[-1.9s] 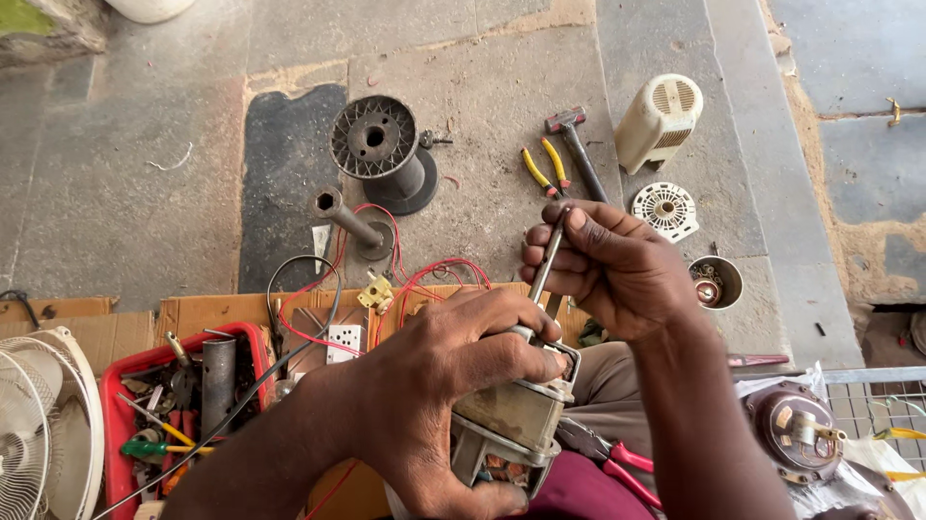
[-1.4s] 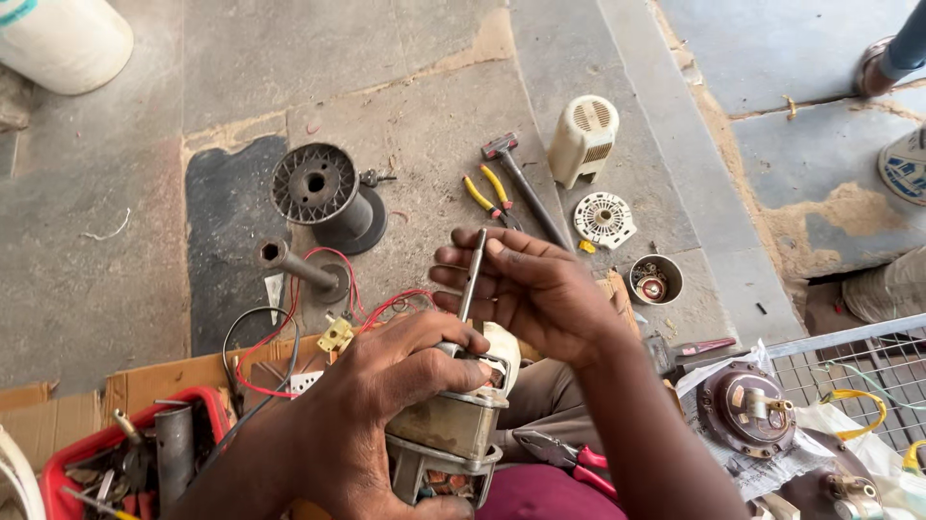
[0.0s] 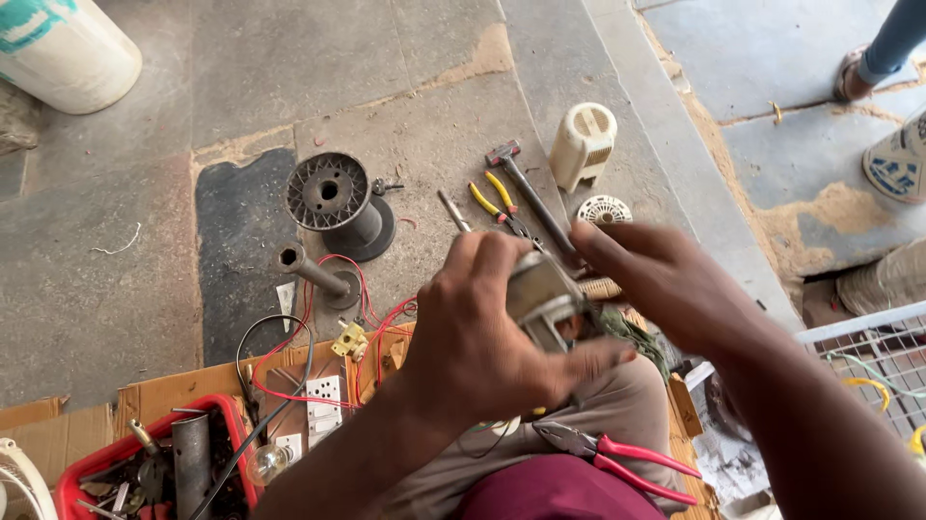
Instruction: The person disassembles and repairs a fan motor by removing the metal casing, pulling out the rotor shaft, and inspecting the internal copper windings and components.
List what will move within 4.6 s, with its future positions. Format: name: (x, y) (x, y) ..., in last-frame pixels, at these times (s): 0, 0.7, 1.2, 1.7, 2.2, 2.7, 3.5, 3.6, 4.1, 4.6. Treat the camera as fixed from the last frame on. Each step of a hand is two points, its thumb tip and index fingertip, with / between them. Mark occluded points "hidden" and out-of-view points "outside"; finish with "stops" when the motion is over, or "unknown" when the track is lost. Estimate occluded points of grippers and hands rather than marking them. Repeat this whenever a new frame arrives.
fan motor with copper windings and shaft: (544, 296) (515, 319) (536, 313) (545, 316) (591, 338) (630, 355) (664, 351) (665, 353) (688, 365) (655, 361)
grey metal motor end cover: (524, 264) (472, 295) (495, 292) (510, 283) (558, 288) (537, 285) (558, 279) (556, 278) (546, 276) (547, 258)
left hand: (617, 356)/(528, 254) (505, 315)/(403, 231) (520, 321)/(363, 236) (533, 312)/(396, 247) (576, 339)/(485, 246) (556, 307)/(465, 278) (593, 308)/(549, 258) (594, 307)/(560, 264) (573, 291)/(487, 293) (565, 269)/(504, 262)
right hand: (576, 231)/(570, 259) (547, 271)/(521, 301) (570, 272)/(537, 295) (589, 274)/(554, 294) (614, 283)/(577, 303) (641, 295)/(585, 322) (695, 301)/(630, 312) (699, 306)/(633, 318) (726, 320)/(655, 333) (702, 323)/(642, 330)

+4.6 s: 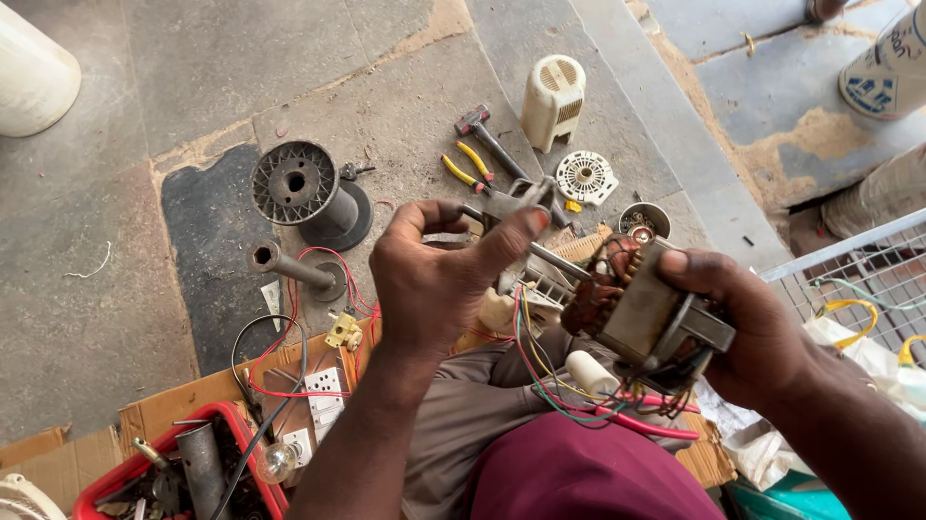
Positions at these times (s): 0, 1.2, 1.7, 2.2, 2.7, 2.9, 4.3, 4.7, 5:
fan motor with copper windings and shaft: (642, 305) (653, 322) (667, 315) (694, 325) (682, 344) (668, 335) (595, 301) (587, 305) (592, 319)
grey metal motor end cover: (517, 214) (543, 221) (560, 204) (536, 194) (471, 194) (444, 200) (349, 247) (349, 244) (357, 224)
left hand: (535, 222)/(475, 225) (582, 244)/(481, 233) (576, 212)/(494, 202) (605, 203)/(504, 225) (530, 160)/(452, 184) (492, 175)/(431, 168) (324, 266)/(331, 268) (339, 270)/(348, 252) (388, 260)/(381, 237)
right hand: (684, 260)/(627, 276) (693, 268)/(653, 303) (712, 266)/(647, 303) (747, 276)/(676, 295) (725, 307)/(642, 305) (712, 310)/(616, 289) (657, 273)/(601, 263) (649, 280)/(585, 267) (647, 297)/(561, 265)

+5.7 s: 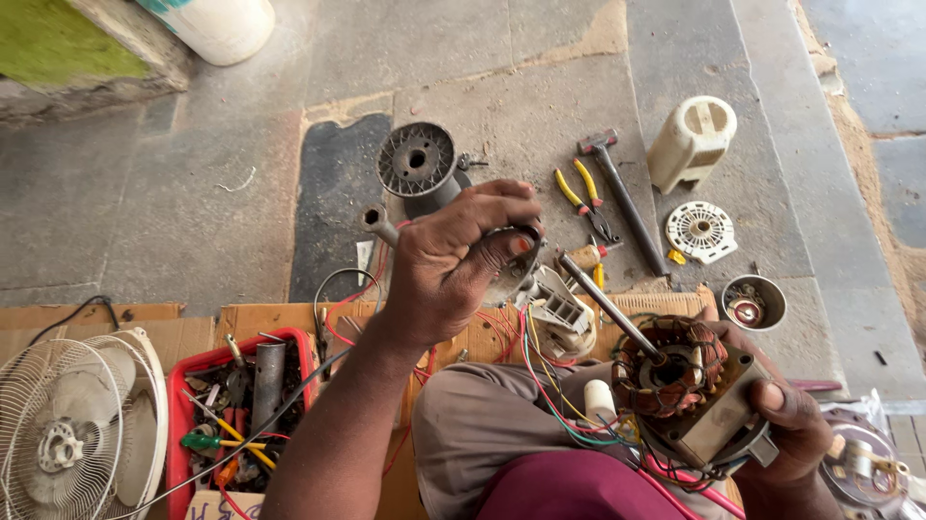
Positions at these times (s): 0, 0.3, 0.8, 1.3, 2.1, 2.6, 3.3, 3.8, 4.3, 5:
fan motor with copper windings and shaft: (694, 393) (688, 387) (677, 378) (672, 373) (660, 360) (654, 370) (620, 397) (607, 403) stops
grey metal motor end cover: (511, 263) (510, 268) (510, 270) (507, 282) (513, 265) (525, 277) (470, 296) (467, 301) (463, 300) (482, 302)
left hand: (525, 246)/(531, 223) (519, 240)/(527, 222) (512, 234)/(519, 213) (519, 240)/(526, 223) (512, 228)/(520, 207) (535, 248)/(545, 229) (447, 269)/(461, 262) (446, 262)/(458, 257) (441, 274)/(455, 263) (452, 288)/(468, 270)
right hand: (772, 389)/(678, 323) (762, 386)/(672, 318) (747, 377)/(656, 313) (743, 372)/(657, 306) (735, 358)/(640, 305) (729, 361)/(637, 309) (670, 384)/(600, 343) (659, 384)/(585, 343) (658, 386)/(585, 345) (664, 382)/(589, 349)

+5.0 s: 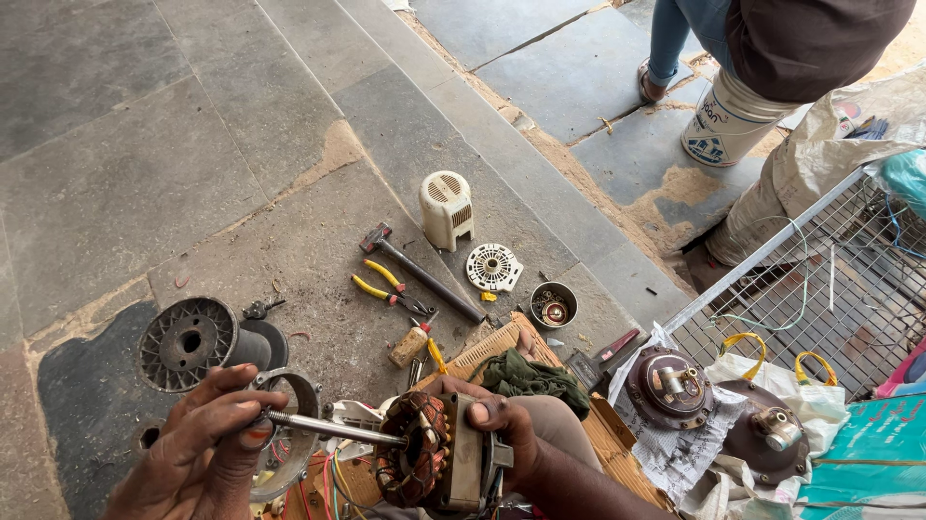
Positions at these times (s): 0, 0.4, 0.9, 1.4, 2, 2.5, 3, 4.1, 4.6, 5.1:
fan motor with copper windings and shaft: (451, 451) (460, 456) (466, 456) (477, 454) (486, 449) (496, 404) (484, 364) (517, 363) (535, 359) (523, 375)
grey metal motor end cover: (282, 436) (278, 459) (283, 481) (299, 490) (310, 482) (257, 455) stops
left hand: (252, 438)/(260, 410) (245, 443)/(261, 429) (257, 457)/(284, 432) (296, 429)/(307, 455) (302, 445)/(309, 409) (196, 402)/(174, 383) outside (311, 395)/(283, 362) (366, 359)/(355, 307) (372, 375)/(376, 344)
right hand: (475, 403)/(416, 411) (482, 412)/(424, 407) (492, 409)/(432, 408) (506, 414)/(443, 405) (513, 403)/(451, 398) (520, 365)/(459, 363) (500, 348)/(443, 351) (568, 323)/(489, 323) (580, 326)/(503, 322) (571, 344)/(490, 328)

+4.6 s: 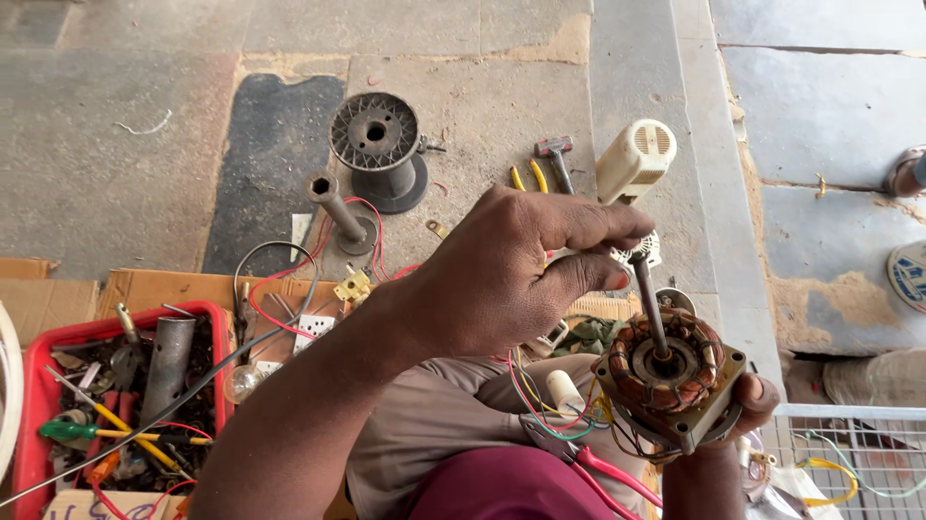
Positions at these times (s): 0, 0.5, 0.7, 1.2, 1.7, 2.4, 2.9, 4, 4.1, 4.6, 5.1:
fan motor with copper windings and shaft: (674, 376) (667, 384) (668, 388) (662, 390) (672, 396) (680, 374) (689, 369) (692, 362) (690, 363) (698, 354) (700, 365)
grey metal motor end cover: (547, 335) (547, 335) (547, 335) (547, 335) (547, 335) (547, 335) (547, 335) (590, 230) (602, 232) (613, 244) (616, 243)
left hand: (622, 277)/(648, 222) (610, 295)/(634, 270) (597, 292)/(637, 273) (603, 310)/(634, 286) (624, 334)/(647, 308) (686, 347)/(715, 260) (682, 311)/(690, 216) (597, 201)/(606, 188) (599, 200)/(609, 188) (617, 193)/(620, 188) (619, 189)/(623, 209)
right hand: (754, 383)/(663, 322) (751, 395)/(660, 321) (748, 399)/(661, 330) (738, 400)/(651, 327) (752, 407)/(661, 331) (773, 388)/(674, 303) (787, 385)/(683, 308) (738, 356)/(716, 307) (740, 354)/(725, 304) (745, 312)/(707, 328) (746, 332)/(689, 339)

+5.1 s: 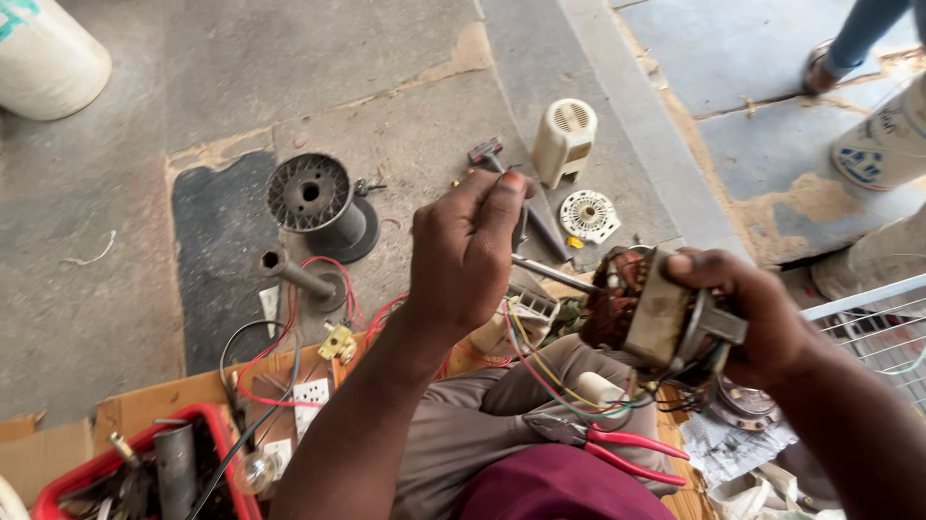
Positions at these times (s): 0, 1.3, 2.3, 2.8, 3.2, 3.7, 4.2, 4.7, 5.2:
fan motor with copper windings and shaft: (658, 308) (652, 299) (629, 286) (625, 283) (580, 269) (585, 257) (581, 284) (582, 274) (557, 252)
grey metal motor end cover: (515, 231) (541, 230) (578, 271) (569, 268) (538, 246) (551, 221) (554, 245) (558, 235) (531, 223)
left hand: (509, 177)/(527, 193) (527, 182)/(573, 185) (588, 220)/(633, 213) (605, 232)/(620, 196) (547, 185)/(601, 204) (634, 396)/(513, 204) (601, 364)/(500, 223) (602, 359)/(504, 213) (615, 328)/(523, 190)
right hand: (685, 263)/(642, 286) (684, 251)/(620, 277) (661, 225)/(606, 249) (659, 211)/(609, 229) (667, 223)/(589, 242) (677, 226)/(615, 178) (695, 262)/(584, 213) (668, 240)/(578, 203) (644, 229)/(554, 196)

